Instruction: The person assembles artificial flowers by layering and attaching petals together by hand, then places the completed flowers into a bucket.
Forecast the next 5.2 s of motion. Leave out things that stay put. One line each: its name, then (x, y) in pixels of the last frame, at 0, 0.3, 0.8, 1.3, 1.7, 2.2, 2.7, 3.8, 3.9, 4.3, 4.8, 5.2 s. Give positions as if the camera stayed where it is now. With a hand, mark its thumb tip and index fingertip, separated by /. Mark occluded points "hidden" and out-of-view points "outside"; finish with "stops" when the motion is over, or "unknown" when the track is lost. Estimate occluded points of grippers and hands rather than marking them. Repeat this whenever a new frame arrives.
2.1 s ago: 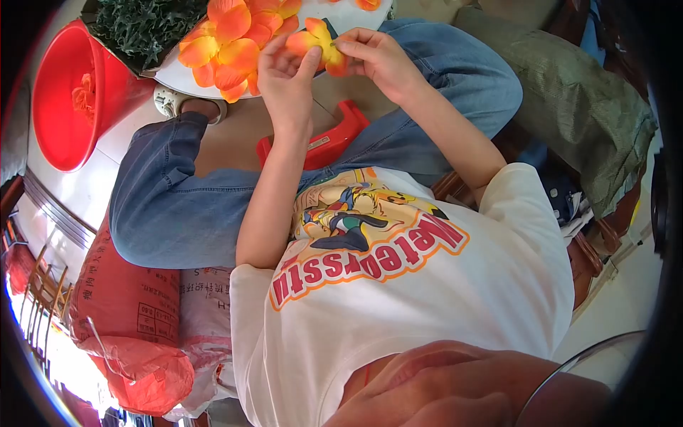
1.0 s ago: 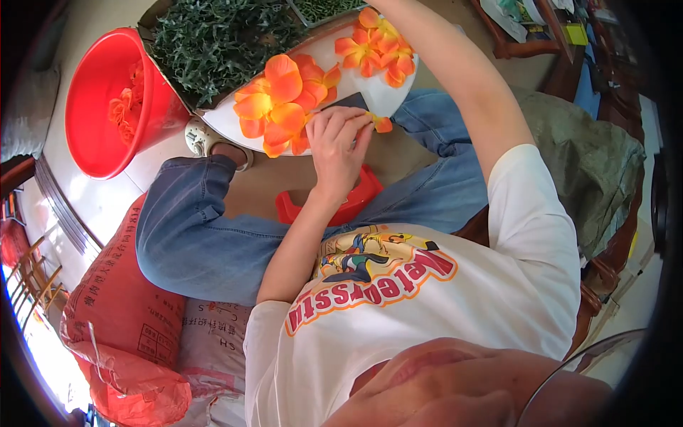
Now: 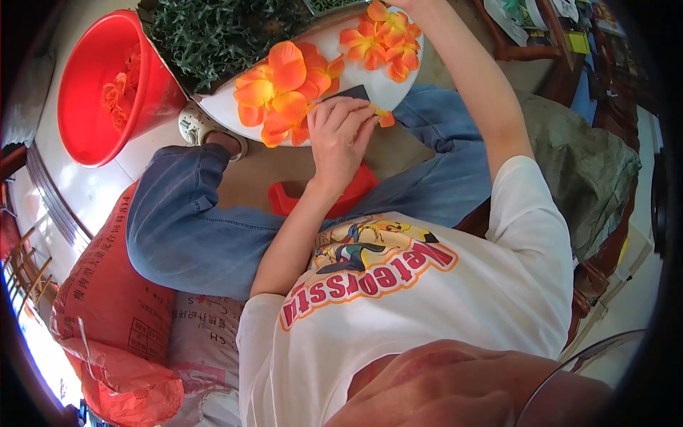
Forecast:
orange and yellow artificial flower: (379, 115) (371, 115) (362, 119) (361, 115) (361, 115) (361, 116) (363, 112) (363, 112) (363, 112) (363, 112) (363, 112) hidden
small white plastic petal support: hidden (374, 100) (373, 114) (369, 113) (367, 114) (367, 114) (368, 112) (368, 112) (368, 112) (368, 112) (368, 112) hidden
medium orange-yellow petal layer: hidden hidden hidden hidden hidden (286, 79) (287, 82) (360, 137) (365, 143) (385, 172) (387, 147) (369, 107)
left hand: (373, 121)/(369, 113) (371, 122)/(364, 110) (366, 125)/(364, 110) (361, 134)/(352, 116) (345, 140)/(337, 125) (352, 111)/(349, 101) (349, 137)/(347, 129) (354, 153)/(363, 143) (362, 160)/(370, 150) (383, 187)/(389, 181) (384, 168)/(386, 160) (363, 123)/(364, 118)
right hand: outside (378, 104)/(369, 94) (377, 123)/(372, 113) (373, 119)/(370, 109) (375, 115)/(371, 100) (377, 112)/(368, 102) (308, 77)/(302, 63) (398, 173)/(416, 152) (413, 187)/(439, 143) (407, 178)/(391, 171) (404, 155)/(392, 144) (388, 115)/(377, 104)

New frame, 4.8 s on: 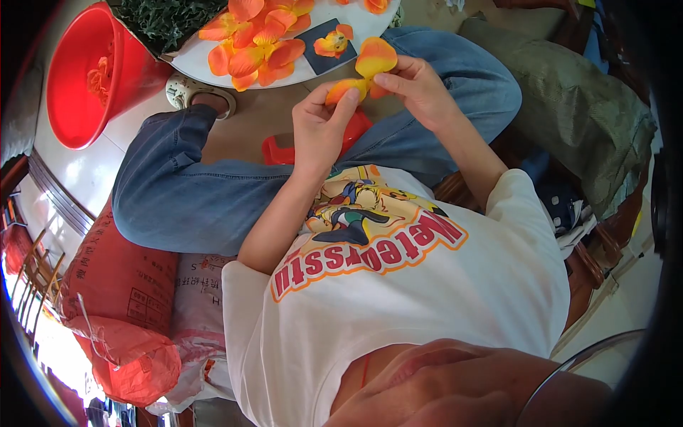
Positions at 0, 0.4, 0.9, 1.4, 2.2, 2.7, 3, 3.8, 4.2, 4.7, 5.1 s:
medium orange-yellow petal layer: (366, 77) (341, 37) (337, 39) (331, 44) (320, 42) (320, 43) (319, 44) (321, 44) (321, 44) (326, 45) (326, 45)
large orange-yellow petal layer: hidden hidden hidden hidden hidden hidden hidden (149, 357) (122, 375) (102, 360) (318, 139)
large orange-yellow petal layer: hidden hidden hidden hidden hidden (132, 359) (125, 374) (154, 364) (136, 383) (134, 379) (163, 337)
left hand: (354, 90)/(358, 84) (325, 46)/(328, 43) (317, 42)/(320, 40) (313, 46)/(306, 42) (128, 355)/(124, 359) (132, 363)/(130, 361) (131, 381)/(128, 381) (142, 352)/(143, 355) (121, 390)/(121, 389) (103, 383)/(95, 379) (315, 173)/(322, 165)
right hand: (378, 76)/(364, 67) (353, 35)/(342, 27) (349, 34)/(338, 27) (356, 32)/(367, 12) (341, 40)/(340, 32) (339, 38)/(338, 31) (339, 39)/(338, 32) (341, 38)/(340, 33) (341, 38)/(337, 29) (352, 62)/(352, 32) (355, 117)/(324, 135)

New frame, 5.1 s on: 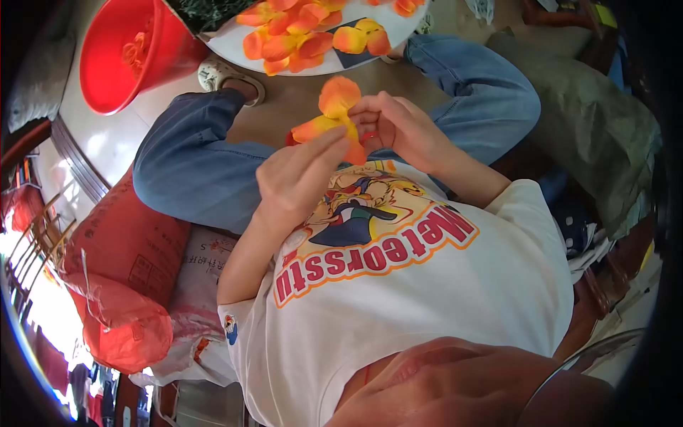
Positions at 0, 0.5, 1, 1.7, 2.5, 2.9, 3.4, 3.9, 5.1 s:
large orange-yellow petal layer: (336, 117) (376, 77) (381, 86) (366, 31) (358, 33) (353, 38) (361, 29) stops
large orange-yellow petal layer: (157, 294) (243, 214) (346, 135) (326, 72) (329, 65) (328, 64) (306, 98) (342, 91) (365, 83)
left hand: (331, 151)/(338, 142) (348, 131)/(361, 118) (370, 102)/(366, 85) (341, 30)/(333, 37) (343, 28)/(330, 22) (341, 28)/(323, 18) (296, 62)/(291, 53) (334, 82)/(327, 58) (341, 83)/(349, 61)
right hand: (373, 100)/(343, 116) (386, 75)/(368, 65) (390, 83)/(379, 66) (375, 29)/(378, 15) (374, 32)/(374, 18) (365, 40)/(369, 27) (372, 45)/(384, 24) (355, 102)/(354, 72) (396, 66)/(372, 64)

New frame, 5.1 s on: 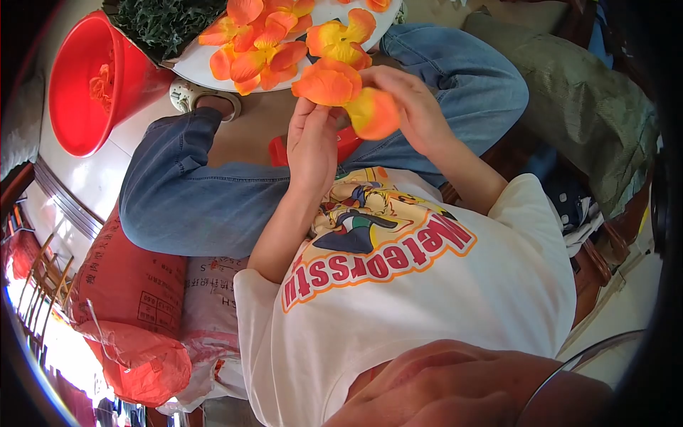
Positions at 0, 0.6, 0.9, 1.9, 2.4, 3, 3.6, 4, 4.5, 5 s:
large orange-yellow petal layer: (348, 98) (352, 85) (348, 82) (361, 115) (360, 103) (345, 43) (343, 44) (339, 44) hidden hidden
left hand: (321, 102)/(328, 75) (310, 87)/(329, 61) (331, 95)/(323, 70) (327, 105)/(337, 97) (337, 101)/(344, 91) (326, 54)/(329, 44) (323, 63)/(326, 55) (323, 64)/(322, 66) (359, 49)/(344, 20) (353, 45)/(346, 28)
right hand: (380, 78)/(353, 75) (359, 85)/(358, 84) (363, 75)/(362, 74) (384, 116)/(380, 75) (377, 110)/(354, 92) (354, 37)/(346, 33) (351, 36)/(349, 35) (347, 34)/(350, 29) (359, 43)/(353, 24) (379, 32)/(370, 21)

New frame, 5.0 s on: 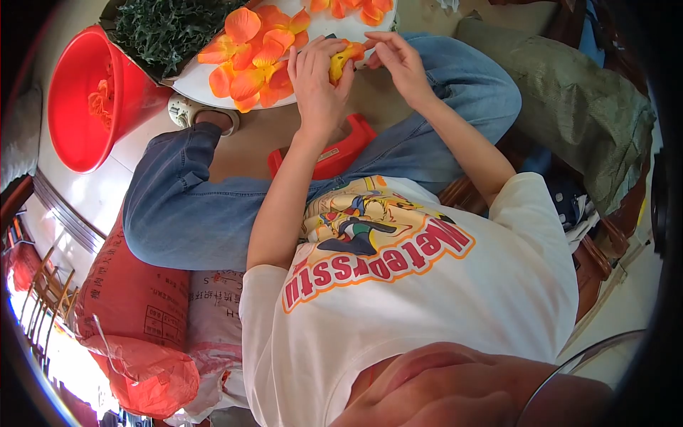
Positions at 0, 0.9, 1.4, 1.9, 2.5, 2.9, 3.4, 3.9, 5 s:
orange and yellow artificial flower: (344, 61) (348, 63) hidden hidden (333, 62) (327, 64) (325, 61) (319, 65) (323, 72)
right hand: (374, 48)/(365, 36) outside unknown

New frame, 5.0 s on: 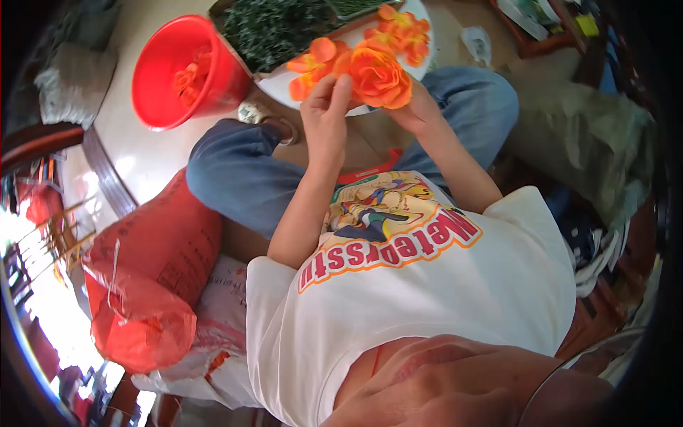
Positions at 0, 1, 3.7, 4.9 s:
orange and yellow artificial flower: (376, 75) (192, 77) (208, 52) (208, 52)
left hand: (342, 78)/(351, 72) (184, 85)/(185, 88) outside (393, 26)/(404, 18)
right hand: (391, 68)/(369, 60) (417, 23)/(406, 20) (394, 70)/(392, 69) (405, 86)/(405, 78)

